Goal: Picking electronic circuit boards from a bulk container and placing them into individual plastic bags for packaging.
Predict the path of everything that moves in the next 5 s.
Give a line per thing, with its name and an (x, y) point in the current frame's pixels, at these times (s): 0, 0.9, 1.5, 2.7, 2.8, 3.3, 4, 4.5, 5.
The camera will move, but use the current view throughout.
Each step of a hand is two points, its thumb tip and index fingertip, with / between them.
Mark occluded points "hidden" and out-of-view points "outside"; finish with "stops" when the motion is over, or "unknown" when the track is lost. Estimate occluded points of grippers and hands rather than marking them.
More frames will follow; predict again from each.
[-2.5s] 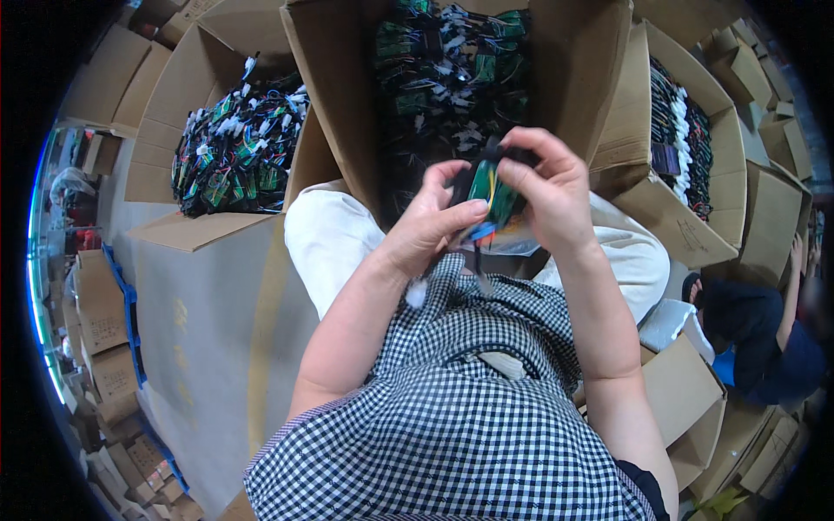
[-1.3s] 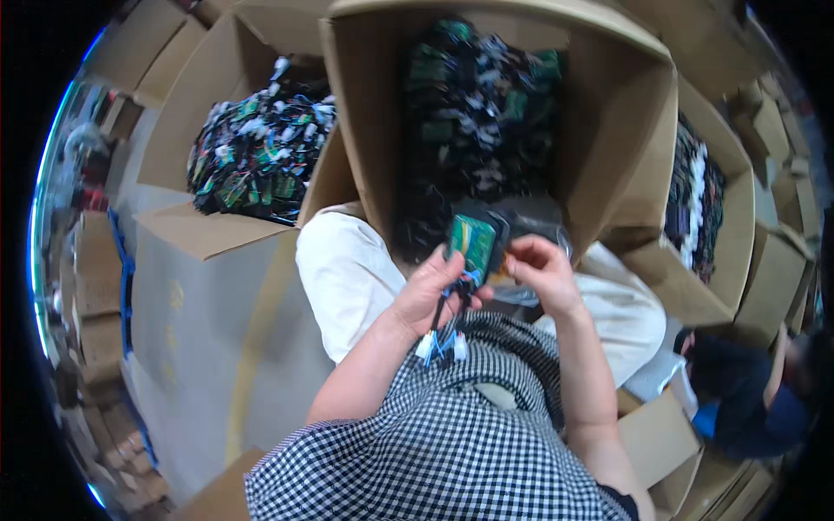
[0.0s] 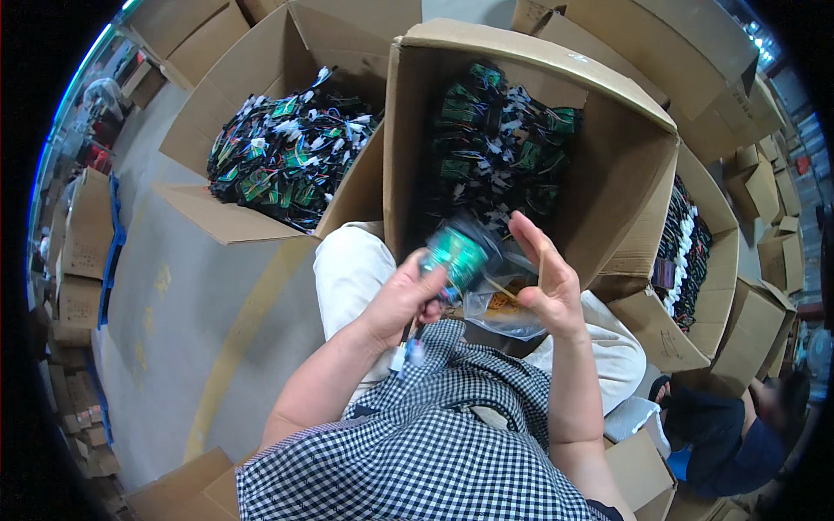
green circuit board modules with wires: hidden hidden (450, 240) (487, 291) (492, 290) (423, 260) (452, 271) (493, 277) (485, 277)
left hand: (449, 284)/(455, 273) (405, 162)/(429, 156) (421, 169)/(434, 163) (475, 283)/(470, 253) (480, 285)/(464, 246) (420, 272)/(418, 263) (447, 283)/(449, 270) (485, 290)/(485, 276) (480, 286)/(478, 281)
right hand: (517, 296)/(515, 228) (430, 259)/(436, 249) (457, 240)/(463, 229) (497, 289)/(497, 275) (505, 282)/(504, 272) (509, 291)/(512, 286) (521, 288)/(523, 286) (519, 295)/(521, 295) (524, 296)/(527, 300)

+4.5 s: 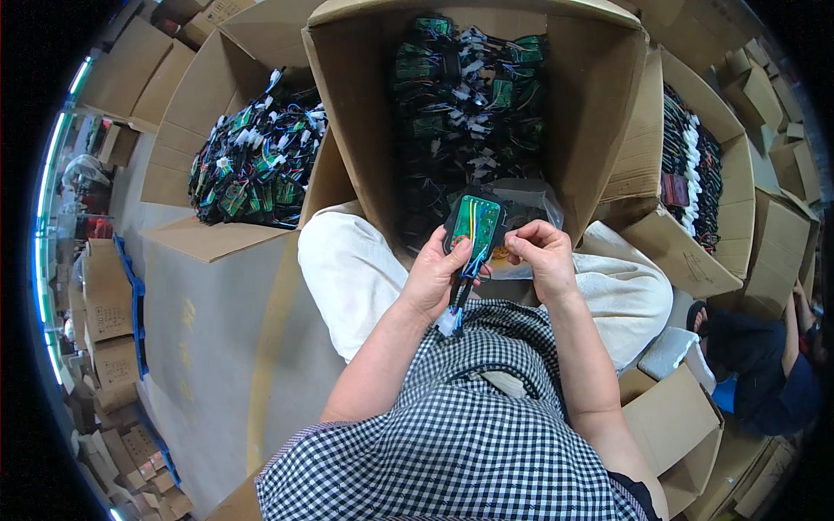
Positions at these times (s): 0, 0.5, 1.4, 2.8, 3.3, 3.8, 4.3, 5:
green circuit board modules with wires: (476, 225) (470, 227) (488, 252) (487, 249) (440, 251) (218, 170) hidden hidden
yellow rubber band: (507, 247) (511, 247) (521, 249) (564, 297) (522, 264) hidden hidden hidden
left hand: (468, 241)/(469, 226) (464, 238)/(465, 233) (471, 261)/(487, 241) (471, 274)/(478, 241) (435, 284)/(444, 254) (212, 189)/(236, 166) (310, 139)/(344, 118) (336, 133)/(365, 111)
right hand: (510, 239)/(513, 239) (517, 239)/(522, 243) (549, 239)/(545, 255) (601, 305)/(578, 217) (546, 280)/(541, 215) (592, 205)/(587, 193) (454, 205)/(450, 193) (416, 215)/(411, 196)

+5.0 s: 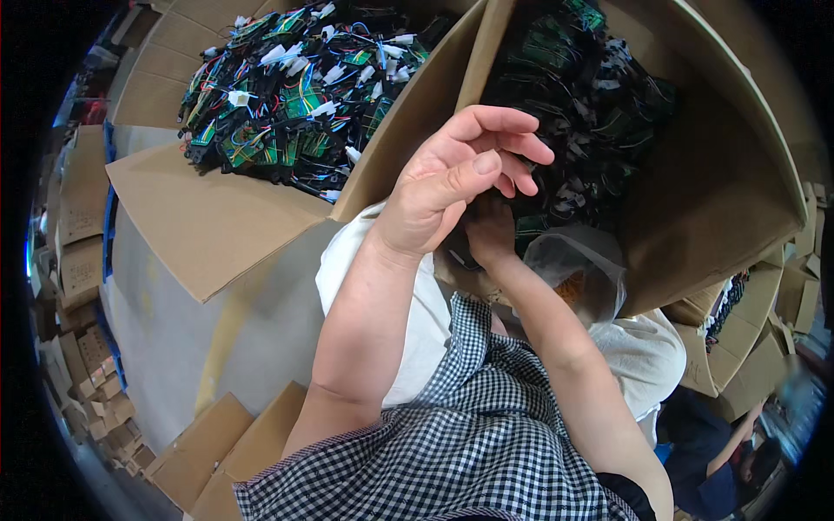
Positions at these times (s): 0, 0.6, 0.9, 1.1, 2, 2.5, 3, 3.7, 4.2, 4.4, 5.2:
green circuit board modules with wires: hidden (562, 245) (523, 296) (581, 314) (549, 368) (509, 301) (515, 296) (548, 328) (547, 340) (555, 353) (581, 391)
yellow rubber band: hidden hidden hidden hidden hidden hidden (581, 283) (568, 337) (581, 363) (595, 379) (612, 319)
left hand: (489, 157)/(527, 122) (543, 316)/(530, 197) (504, 363)/(526, 260) (479, 310)/(499, 263) (542, 377)/(548, 342) (515, 331)/(508, 302) (522, 330)/(521, 300) (542, 353)/(550, 334) (538, 367)/(558, 347) (539, 382)/(568, 361) (562, 415)/(581, 375)
right hand: (470, 217)/(471, 192) (548, 270)/(583, 250) (522, 331)/(543, 316) (595, 347)/(613, 317) (556, 358)/(583, 326) (569, 287)/(570, 272) (581, 289)/(583, 285) (568, 339)/(565, 333) (600, 356)/(605, 344) (614, 379)/(620, 362) (628, 328)/(676, 287)

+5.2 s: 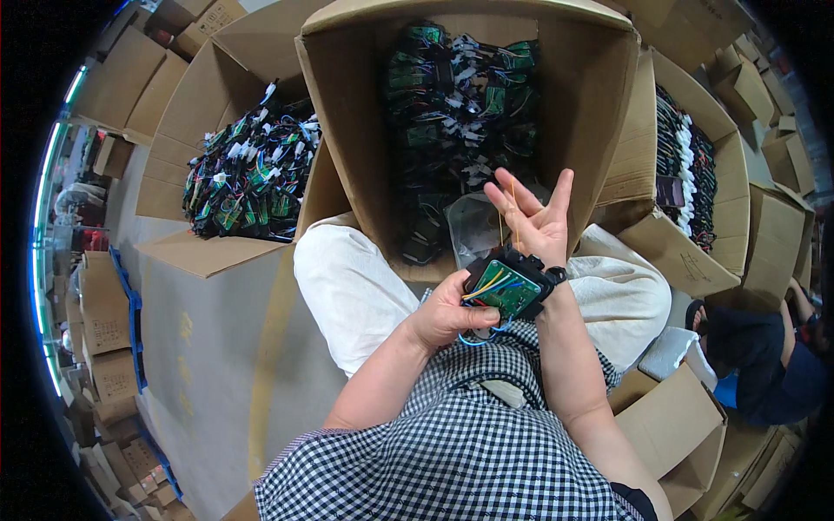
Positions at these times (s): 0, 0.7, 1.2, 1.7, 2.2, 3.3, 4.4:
green circuit board modules with wires: (506, 289) (510, 293) (465, 285) hidden hidden hidden hidden
green circuit board modules with wires: hidden hidden hidden hidden hidden (410, 192) (450, 225)
yellow rubber band: (508, 221) (502, 256) hidden hidden hidden hidden hidden
left hand: (494, 316)/(503, 278) (470, 306)/(485, 282) (455, 302)/(449, 255) (266, 183)/(306, 153) (314, 163)/(346, 138) (407, 224)/(404, 179) (442, 243)/(441, 218)
right hand: (514, 214)/(565, 170) (490, 228)/(512, 163) (506, 278)/(483, 203) (453, 259)/(450, 240) (415, 269)/(420, 228) (426, 228)/(427, 200) (467, 206)/(472, 170)

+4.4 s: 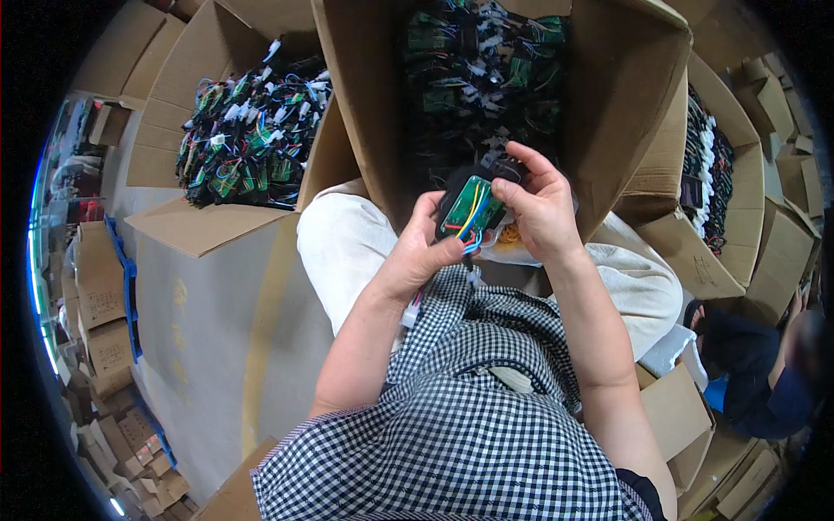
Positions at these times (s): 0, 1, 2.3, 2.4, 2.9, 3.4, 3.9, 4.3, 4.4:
green circuit board modules with wires: (473, 207) (433, 198) (445, 206) (462, 218) (507, 254) (413, 188) hidden hidden hidden
yellow rubber band: hidden hidden (495, 294) (564, 251) (524, 213) hidden hidden hidden hidden
left hand: (467, 228)/(462, 198) (418, 206)/(435, 199) (422, 216)/(452, 214) (442, 226)/(461, 219) (489, 278)/(494, 248) (378, 213)/(378, 191) (371, 129)/(405, 123) (395, 124)/(415, 119) (395, 123)/(415, 118)
right hand: (493, 187)/(500, 148) (516, 241)/(518, 240) (524, 308)/(498, 306) (608, 281)/(577, 229) (555, 184)/(525, 175) (577, 196)/(568, 173) (454, 187)/(446, 170) (458, 194)/(446, 181) (461, 192)/(453, 181)

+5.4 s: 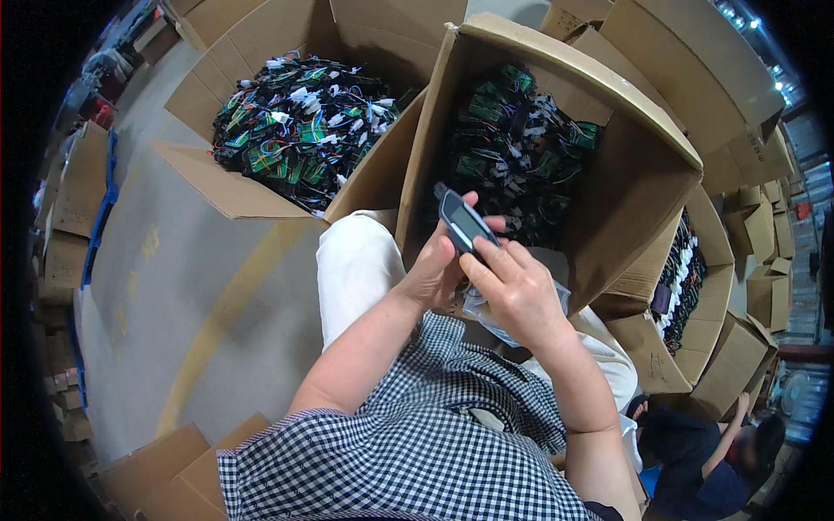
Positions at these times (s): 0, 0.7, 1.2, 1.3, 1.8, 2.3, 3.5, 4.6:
green circuit board modules with wires: (467, 225) (507, 296) (469, 252) (468, 250) (473, 251) (507, 289) (491, 319) hidden
yellow rubber band: hidden hidden hidden hidden (510, 289) (542, 305) (483, 315) hidden
left hand: (443, 240)/(476, 198) (505, 325)/(521, 293) (471, 255)/(466, 256) (468, 252)/(463, 254) (469, 251)/(469, 255) (491, 287)/(510, 293) (488, 331)/(486, 306) (455, 179)/(474, 175)
right hand: (489, 278)/(475, 256) (521, 289)/(524, 242) (505, 296)/(506, 286) (493, 310)/(492, 305) (518, 293)/(519, 291) (547, 313)/(550, 304) (520, 334)/(517, 289) (464, 224)/(461, 227)

